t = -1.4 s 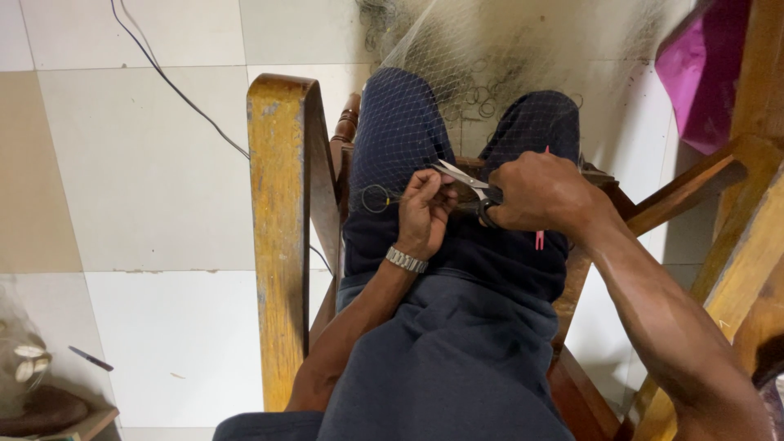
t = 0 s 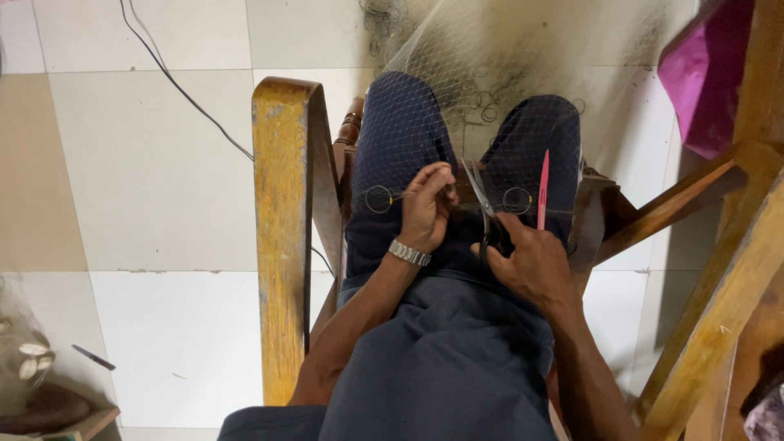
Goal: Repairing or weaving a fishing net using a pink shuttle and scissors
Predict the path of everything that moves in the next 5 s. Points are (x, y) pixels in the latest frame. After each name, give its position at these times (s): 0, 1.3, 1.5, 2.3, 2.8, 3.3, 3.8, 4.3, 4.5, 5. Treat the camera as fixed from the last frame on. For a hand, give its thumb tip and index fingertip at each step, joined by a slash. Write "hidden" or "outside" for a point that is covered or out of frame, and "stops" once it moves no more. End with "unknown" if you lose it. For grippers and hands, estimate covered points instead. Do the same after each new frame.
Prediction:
black-handled scissors: (488, 209) (465, 185) (466, 184) (465, 180) (477, 183) (492, 211) (477, 213) (452, 123) (450, 131) (508, 147)
right hand: (484, 253)/(492, 216) (478, 226)/(482, 186) (482, 225)/(485, 185) (486, 220)/(486, 180) (498, 218)/(491, 182) (489, 260)/(493, 224) (474, 256)/(472, 231) (441, 162)/(454, 126) (439, 172)/(449, 137) (484, 188)/(504, 151)

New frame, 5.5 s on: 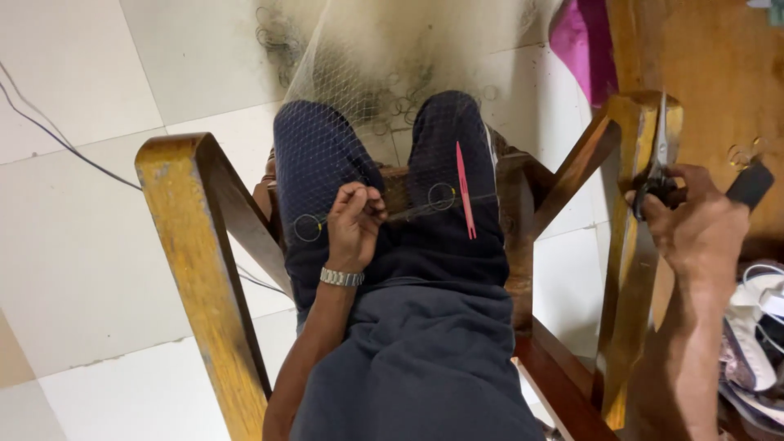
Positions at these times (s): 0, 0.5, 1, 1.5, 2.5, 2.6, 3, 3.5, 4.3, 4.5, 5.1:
pink netting shuttle: (466, 190) (466, 190) (456, 175) (459, 188) (245, 250) (245, 249) (241, 247) (287, 270) (432, 230) (443, 219) (426, 173)
fishing net with rings: (380, 120) (375, 123) (363, 123) (372, 122) (378, 126) (378, 125) (369, 122) (365, 122) (371, 124) (369, 122) (360, 122)
left hand: (363, 193)/(363, 192) (363, 193)/(363, 192) (359, 189)/(360, 179) (364, 191)/(365, 184) (369, 199)/(369, 185) (367, 198)/(370, 181) (340, 179)/(371, 189) (363, 189)/(369, 190) stops
right hand: (650, 194)/(672, 173) (660, 196)/(665, 184) (454, 197)/(465, 172) (459, 198)/(459, 185) (285, 251)/(257, 238) (285, 252)/(261, 240) (277, 246)/(262, 240) (325, 265)/(310, 262) (441, 244)/(438, 230) (447, 234)/(449, 222) (445, 200)/(435, 169)

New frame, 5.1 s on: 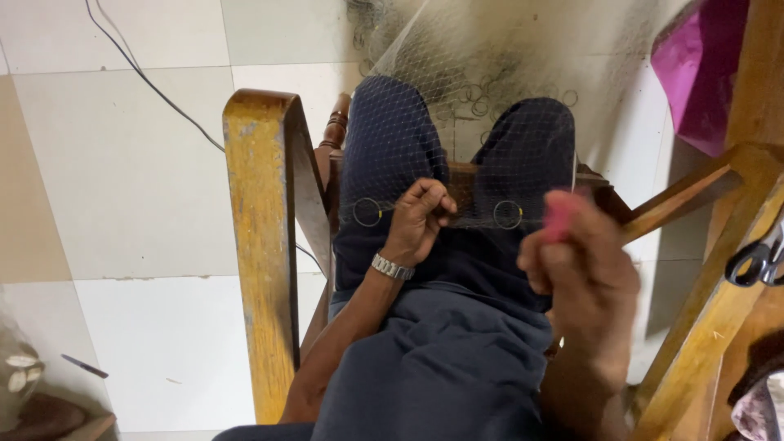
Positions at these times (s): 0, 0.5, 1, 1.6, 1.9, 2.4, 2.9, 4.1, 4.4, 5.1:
pink netting shuttle: (557, 218) (491, 201) (470, 197) (471, 186) (427, 185) (239, 235) (165, 268) (225, 213) (252, 164) (195, 178)
fishing net with rings: (450, 116) (444, 116) (440, 112) (445, 109) (448, 109) (452, 111) (448, 109) (467, 116) (468, 115) (470, 107)
right hand: (557, 244)/(550, 204) (512, 212)/(506, 202) (492, 203)/(484, 197) (483, 191)/(479, 173) (445, 187)/(440, 172) (291, 217)/(249, 212) (226, 238)/(186, 230) (271, 204)/(287, 171) (303, 165)/(293, 136) (249, 178)/(244, 151)

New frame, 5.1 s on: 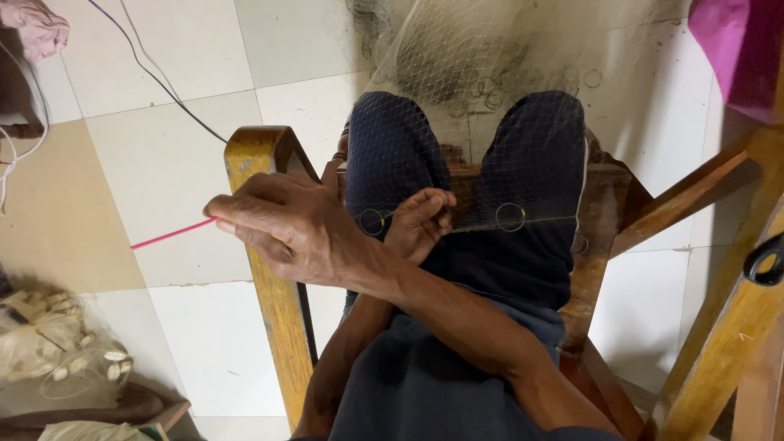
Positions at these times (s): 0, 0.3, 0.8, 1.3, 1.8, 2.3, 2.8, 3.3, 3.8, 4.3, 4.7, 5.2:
pink netting shuttle: (179, 232) (163, 219) (161, 213) (156, 218) (161, 219) (165, 262) (484, 185) (469, 227) (466, 230) (455, 223) (441, 188) (429, 171)
fishing net with rings: (453, 120) (452, 119) (452, 118) (450, 118) (448, 114) (452, 112) (449, 115) (455, 117) (455, 118) (455, 119) (452, 116) (438, 105)
right hand: (227, 223)/(214, 206) (211, 215)/(200, 195) (207, 208)/(195, 193) (200, 212)/(180, 201) (203, 212)/(179, 200) (216, 241)/(188, 239) (502, 194)/(496, 185) (488, 240)/(480, 231) (485, 245)/(478, 233) (466, 237)/(459, 224) (450, 210)/(451, 204) (441, 216)/(440, 210)

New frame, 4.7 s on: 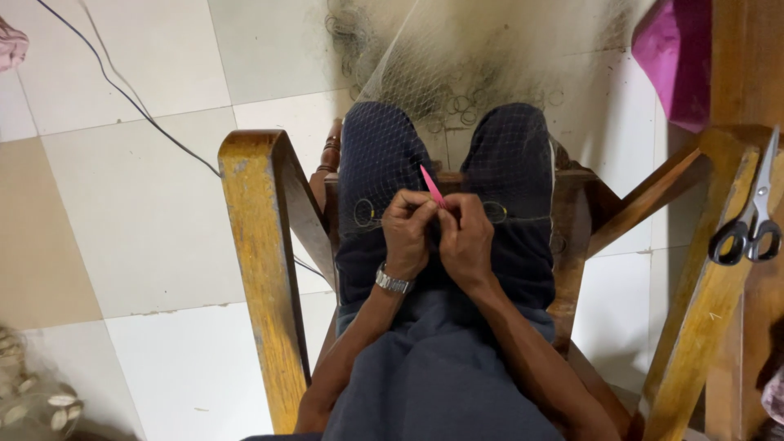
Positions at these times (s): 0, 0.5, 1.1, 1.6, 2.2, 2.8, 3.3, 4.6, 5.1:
pink netting shuttle: (434, 189) (421, 172) (415, 158) (440, 187) (431, 214) (286, 346) (254, 394) (208, 346) (183, 312)
fishing net with rings: (441, 121) (427, 111) (429, 117) (436, 121) (441, 121) stops
left hand: (433, 203)/(427, 202) (427, 201)/(423, 200) (430, 206)/(428, 201) (432, 203)/(428, 201) (434, 203)/(428, 204) (436, 211)/(429, 210) (439, 213)/(431, 213) (424, 199)/(425, 199) (448, 226)/(445, 212)
right hand: (443, 209)/(444, 204) (435, 216)/(434, 210) (420, 172)/(425, 169) (462, 183)/(457, 183) (440, 216)/(430, 203) (318, 317)/(298, 319) (292, 367)/(278, 363) (248, 325)/(219, 321) (230, 296)/(204, 292)

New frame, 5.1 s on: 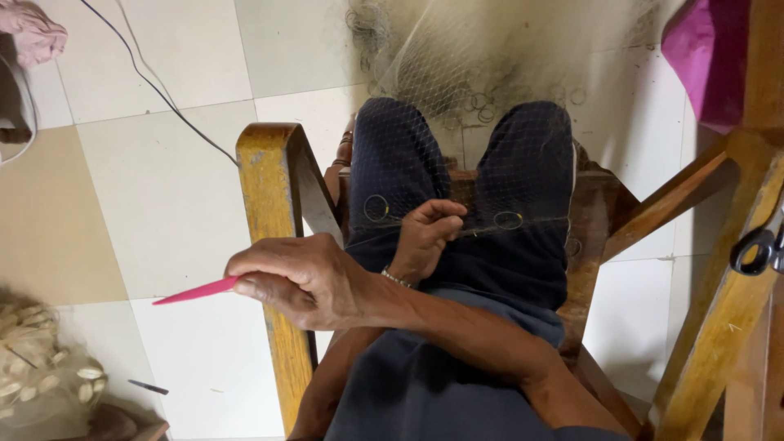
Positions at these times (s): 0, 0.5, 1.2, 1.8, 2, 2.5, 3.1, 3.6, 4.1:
pink netting shuttle: (200, 292) (193, 272) (189, 274) (179, 303) (189, 291) (210, 297) (199, 293) (461, 66) (454, 147)
fishing net with rings: (456, 121) (451, 119) (451, 120) (451, 119) (451, 117) (454, 118) (459, 108) (457, 60) (461, 107)
left hand: (460, 222)/(458, 207) (459, 215)/(455, 209) (456, 213)/(452, 208) (455, 213)/(451, 211) (454, 214)/(450, 210) (436, 194)/(451, 194) (445, 200)/(448, 199) (446, 221)/(443, 208) (437, 216)/(438, 213)
right hand: (243, 278)/(219, 274) (232, 260)/(207, 258) (229, 262)/(201, 258) (224, 295)/(210, 279) (232, 284)/(212, 273) (250, 285)/(224, 278) (244, 281)/(217, 274) (476, 87)/(463, 80) (484, 144)/(474, 141)

